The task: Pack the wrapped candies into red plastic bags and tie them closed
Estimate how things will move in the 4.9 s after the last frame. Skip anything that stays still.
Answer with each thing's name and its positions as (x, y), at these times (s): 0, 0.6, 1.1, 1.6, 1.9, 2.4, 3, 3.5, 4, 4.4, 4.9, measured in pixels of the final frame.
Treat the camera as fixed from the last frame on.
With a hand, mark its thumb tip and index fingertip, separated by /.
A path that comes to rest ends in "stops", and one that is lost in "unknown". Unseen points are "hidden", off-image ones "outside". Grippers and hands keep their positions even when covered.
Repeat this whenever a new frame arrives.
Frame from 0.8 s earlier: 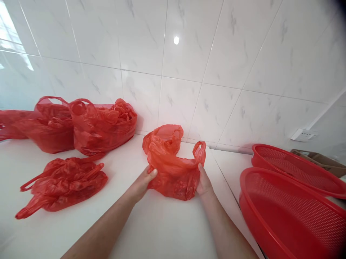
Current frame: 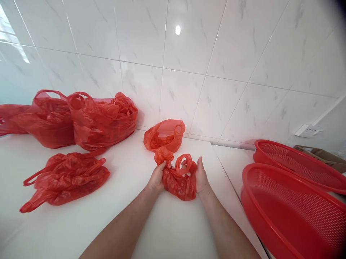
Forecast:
small red plastic bag of candies: (180, 180) (178, 184) (182, 183) (180, 186) (180, 185) (182, 185) (186, 176) (189, 180) (159, 182) (101, 190) (99, 177)
left hand: (167, 160)/(168, 168) (179, 169)/(178, 167) (185, 173)/(184, 169) (174, 164)/(174, 161) (182, 172)/(181, 166) (178, 171)/(184, 166) (169, 162)/(172, 167) (190, 187)/(186, 164) (158, 182)/(151, 182) (100, 190)/(91, 170) (85, 182)/(84, 156)
right hand: (199, 157)/(190, 172) (177, 169)/(173, 165) (184, 160)/(181, 162) (181, 170)/(180, 168) (181, 172)/(182, 162) (186, 169)/(182, 161) (199, 166)/(196, 162) (191, 166)/(192, 163) (185, 170)/(184, 168) stops

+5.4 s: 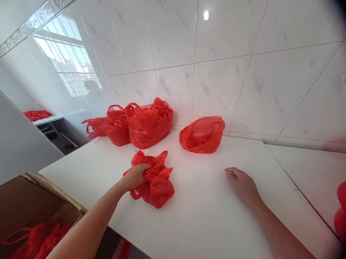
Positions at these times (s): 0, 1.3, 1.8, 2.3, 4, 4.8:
bunch of tied red plastic bags: (146, 175) hidden outside outside hidden hidden
thin red plastic bag: hidden hidden hidden hidden (220, 169) (235, 170)

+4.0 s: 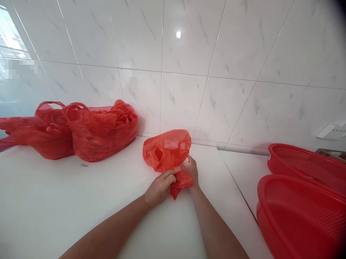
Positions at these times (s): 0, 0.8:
open red bag holding spare bags: (167, 150) (164, 143)
thin red plastic bag: (181, 182) (194, 180)
left hand: (168, 182)/(174, 185) (169, 167)/(169, 157)
right hand: (185, 164)/(188, 158) (210, 189)/(208, 178)

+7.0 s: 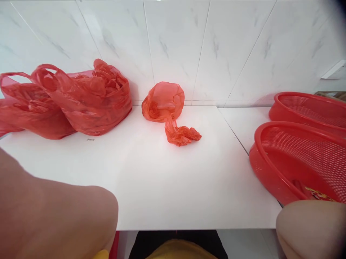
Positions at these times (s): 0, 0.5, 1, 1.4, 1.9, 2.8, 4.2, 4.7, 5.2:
thin red plastic bag: (181, 134) (181, 134) (181, 134) (178, 134) (190, 148) (178, 127) (178, 138) (192, 147) (186, 149)

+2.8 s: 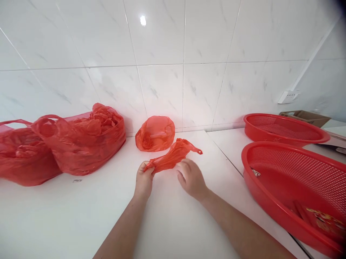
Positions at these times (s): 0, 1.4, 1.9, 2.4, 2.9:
thin red plastic bag: (172, 156) (174, 167) (189, 175) (183, 179) (178, 170)
left hand: (155, 167)/(153, 166) (161, 170)/(155, 171) (176, 194)/(176, 180) (169, 160)/(171, 161) (170, 171)/(169, 165)

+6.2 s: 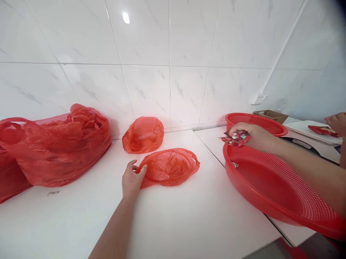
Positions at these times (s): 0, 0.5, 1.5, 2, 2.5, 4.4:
thin red plastic bag: (169, 167) (167, 169) (167, 166) (167, 167) (163, 168) (163, 149)
handful of wrapped candies: (236, 137) (163, 171) (163, 166) (163, 166) (163, 166) hidden
left hand: (145, 165)/(137, 161) (142, 165)/(143, 166) (144, 165)/(144, 167) (144, 165)/(145, 168) (143, 166)/(145, 168) (133, 130)/(123, 118)
right hand: (234, 135)/(230, 138) (167, 166)/(164, 169) unknown

